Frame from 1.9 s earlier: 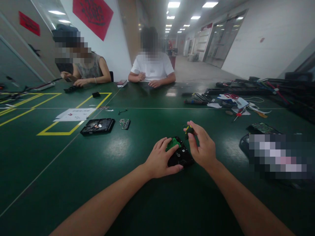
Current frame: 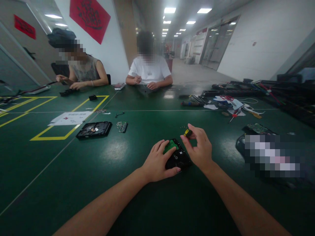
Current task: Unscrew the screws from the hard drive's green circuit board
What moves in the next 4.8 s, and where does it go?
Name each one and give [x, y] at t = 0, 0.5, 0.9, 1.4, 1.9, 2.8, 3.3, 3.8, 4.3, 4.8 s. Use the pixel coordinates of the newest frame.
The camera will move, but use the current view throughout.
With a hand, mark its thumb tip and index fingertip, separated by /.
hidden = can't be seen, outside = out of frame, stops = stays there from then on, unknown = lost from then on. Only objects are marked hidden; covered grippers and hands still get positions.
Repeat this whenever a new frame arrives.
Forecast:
right hand: [184, 137]/[188, 124] [187, 136]/[188, 125] [188, 135]/[189, 124] [186, 135]/[188, 128] [189, 134]/[190, 125] [190, 136]/[189, 124] [187, 135]/[184, 127] [183, 137]/[185, 130] [185, 137]/[186, 127] [186, 137]/[186, 126]

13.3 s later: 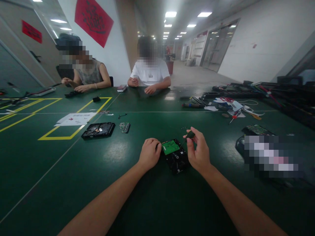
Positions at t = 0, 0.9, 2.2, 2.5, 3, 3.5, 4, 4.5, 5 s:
left hand: [161, 144]/[162, 145] [168, 150]/[168, 143] [180, 171]/[178, 150] stops

